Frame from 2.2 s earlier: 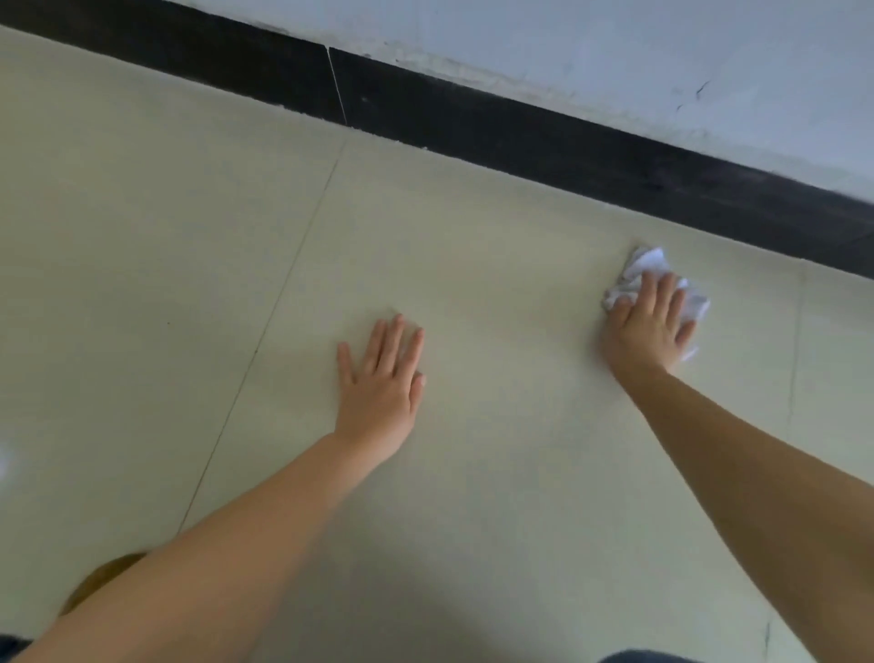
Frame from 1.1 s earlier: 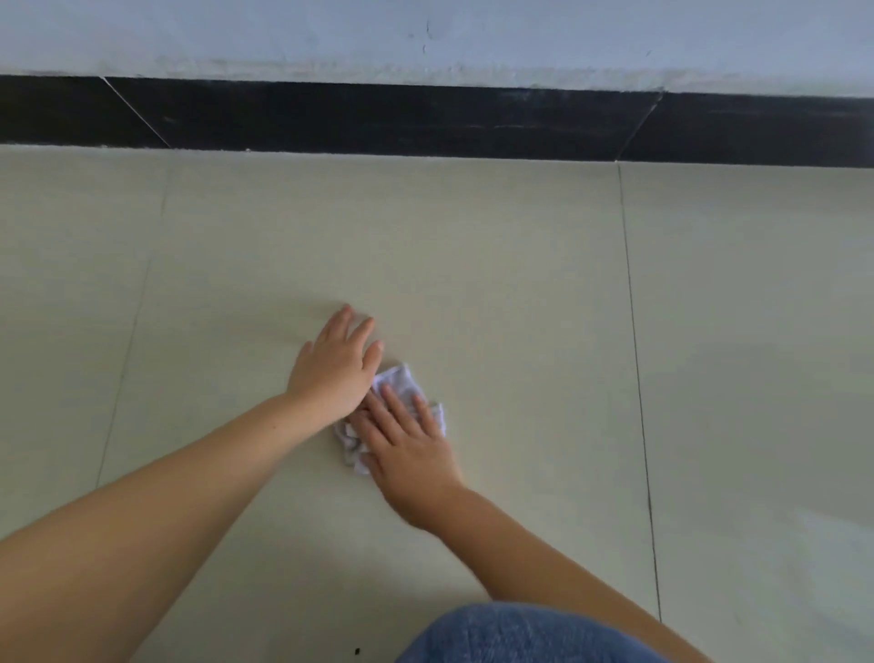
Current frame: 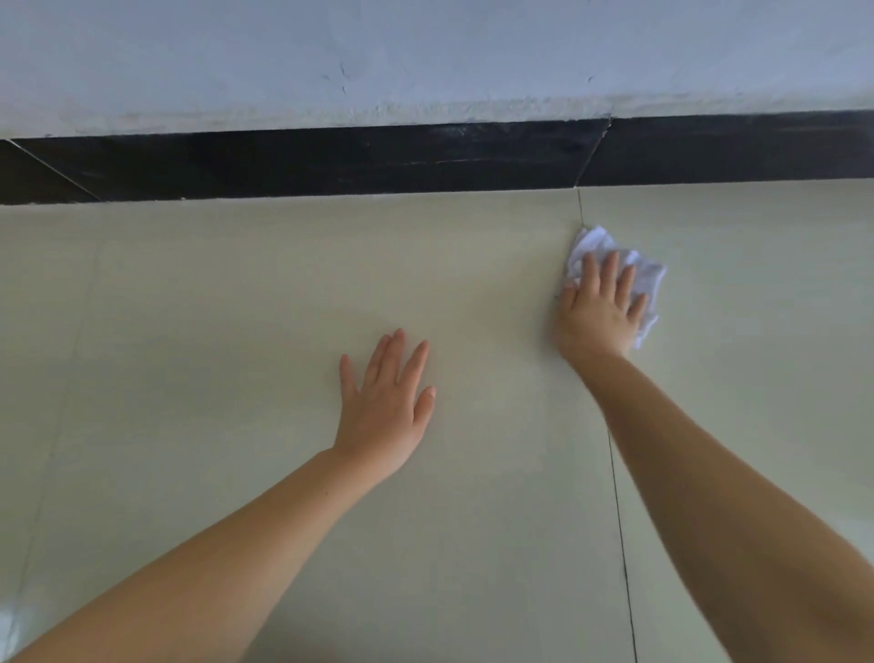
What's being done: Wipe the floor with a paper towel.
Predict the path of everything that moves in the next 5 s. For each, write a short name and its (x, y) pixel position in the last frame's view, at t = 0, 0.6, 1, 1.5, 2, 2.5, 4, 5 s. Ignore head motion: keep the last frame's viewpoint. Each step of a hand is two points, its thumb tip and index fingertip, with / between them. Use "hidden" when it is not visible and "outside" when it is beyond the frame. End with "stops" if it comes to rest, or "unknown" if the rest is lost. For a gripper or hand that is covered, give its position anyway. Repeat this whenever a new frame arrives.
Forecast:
white paper towel: (615, 278) (673, 242) (464, 311) (616, 314) (785, 371) (482, 459) (547, 274) (764, 288)
left hand: (430, 389)/(423, 340) (413, 408)/(407, 371) (413, 405)/(407, 369) (422, 401)/(410, 353) (417, 398)/(414, 341) (474, 371)/(461, 331) (505, 384)/(486, 344) (509, 382)/(483, 342)
right hand: (572, 282)/(588, 251) (644, 243)/(653, 225) (451, 340)/(444, 304) (586, 319)/(595, 288) (744, 373)/(759, 349) (473, 508)/(466, 469) (518, 298)/(519, 262) (755, 317)/(744, 286)

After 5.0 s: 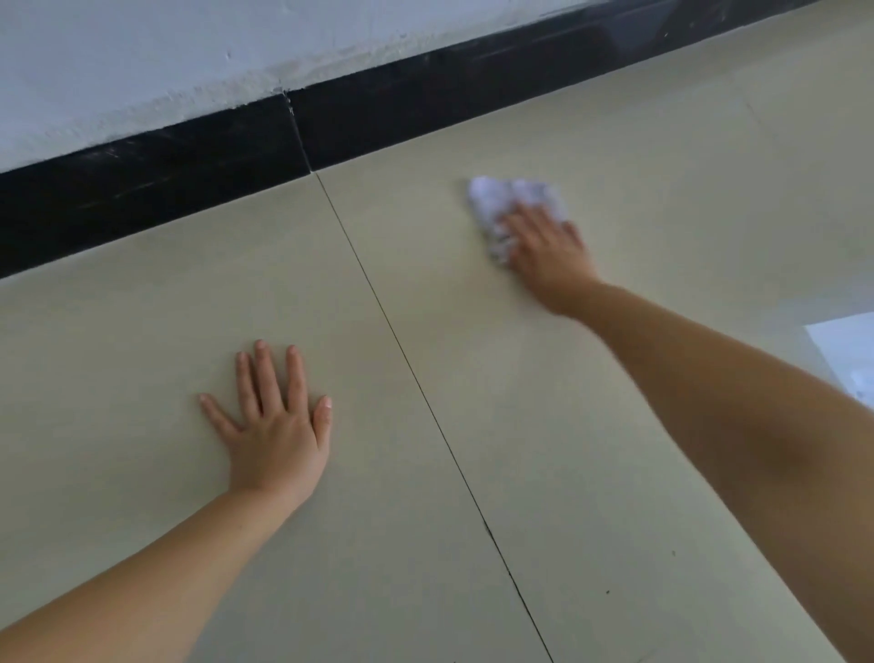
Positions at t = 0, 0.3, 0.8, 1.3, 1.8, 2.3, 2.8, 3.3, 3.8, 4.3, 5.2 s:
white paper towel: (516, 213) (624, 241) (518, 334) (475, 400) (497, 370) (224, 398) (282, 304) (448, 253) (82, 378) (478, 318) (553, 284)
left hand: (324, 400)/(290, 367) (324, 401)/(290, 366) (317, 393)/(285, 345) (301, 386)/(288, 343) (135, 514)/(140, 467) (138, 539)/(145, 490) (141, 533)/(146, 476) (143, 528)/(142, 469) outside/(19, 474) (100, 503)/(93, 456) (347, 391)/(341, 347)
right hand: (515, 244)/(507, 216) (587, 263)/(596, 233) (525, 370)/(511, 336) (426, 455)/(446, 408) (472, 415)/(481, 368) (226, 448)/(218, 406) (247, 343)/(252, 292) (430, 278)/(429, 244) (66, 434)/(51, 387) (455, 342)/(464, 302) (534, 313)/(533, 274)

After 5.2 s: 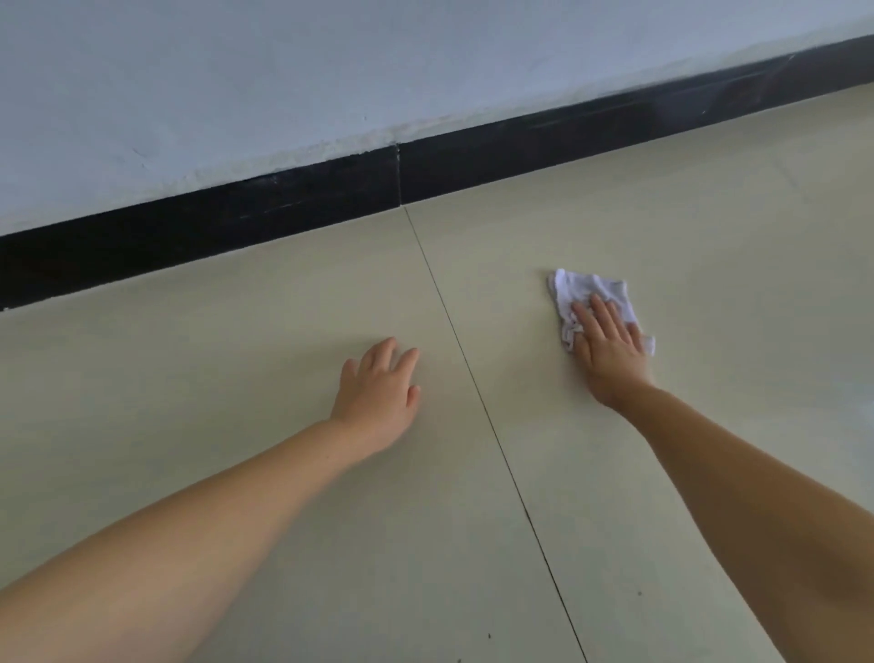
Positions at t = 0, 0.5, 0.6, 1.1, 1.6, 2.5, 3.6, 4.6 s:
white paper towel: (595, 308) (681, 214) (695, 213) (689, 176) (580, 227) (786, 286) (441, 267) (584, 338)
left hand: (413, 379)/(410, 343) (494, 299)/(461, 269) (495, 302)/(461, 273) (492, 305)/(455, 276) (492, 305)/(456, 276) (484, 306)/(457, 271) (374, 367)/(372, 328) (324, 402)/(327, 362)
right hand: (577, 332)/(577, 299) (662, 230)/(662, 210) (666, 226)/(670, 208) (672, 189)/(670, 177) (591, 251)/(571, 233) (755, 297)/(761, 291) (418, 284)/(424, 251) (575, 366)/(566, 334)

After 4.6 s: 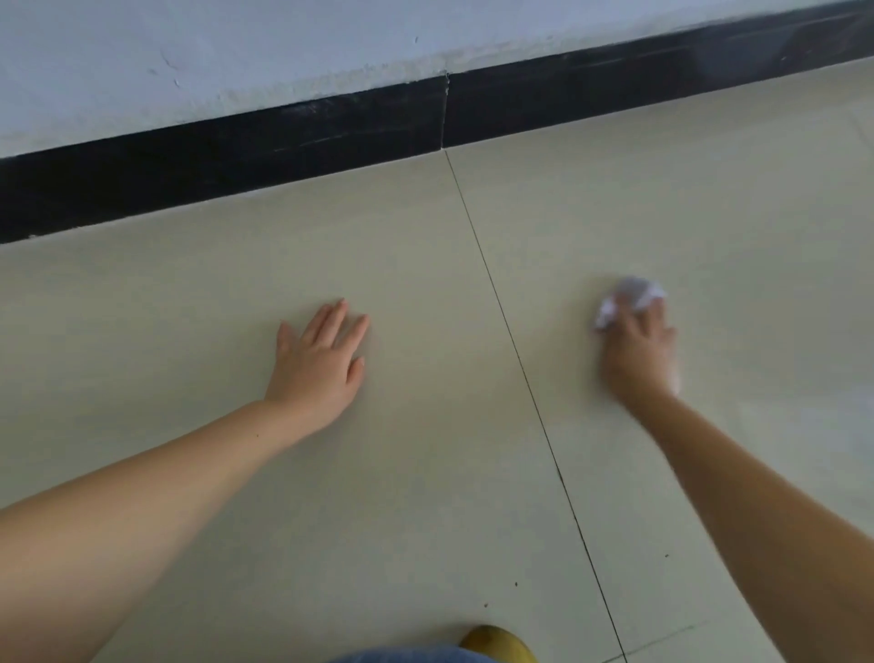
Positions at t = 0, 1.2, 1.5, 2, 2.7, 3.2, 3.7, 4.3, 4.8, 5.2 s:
white paper towel: (630, 302) (512, 309) (514, 221) hidden hidden hidden hidden hidden hidden hidden
left hand: (359, 350)/(362, 310) (267, 356)/(266, 346) (292, 258)/(298, 253) unknown
right hand: (618, 330)/(610, 297) (537, 343)/(500, 304) (544, 257)/(505, 212) unknown

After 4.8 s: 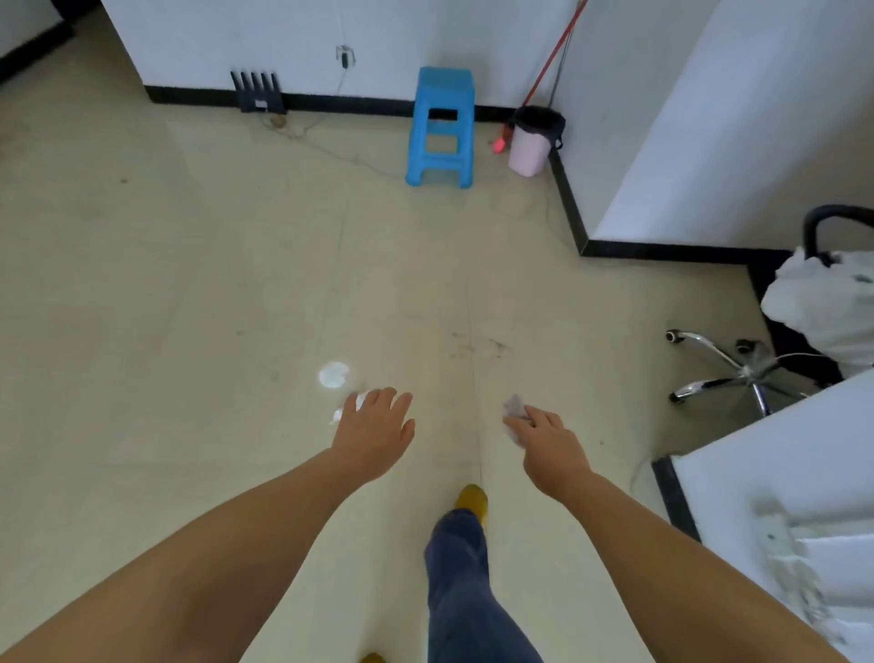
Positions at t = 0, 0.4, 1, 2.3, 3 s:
white paper towel: (516, 416) (520, 252) (489, 129) (458, 61) (450, 87)
left hand: (405, 424)/(400, 407) (436, 255)/(430, 246) (431, 122)/(427, 122) (431, 57)/(429, 60) (436, 92)/(434, 91)
right hand: (536, 446)/(506, 414) (537, 265)/(513, 256) (499, 136)/(484, 133) (459, 60)/(456, 67) (450, 94)/(446, 87)

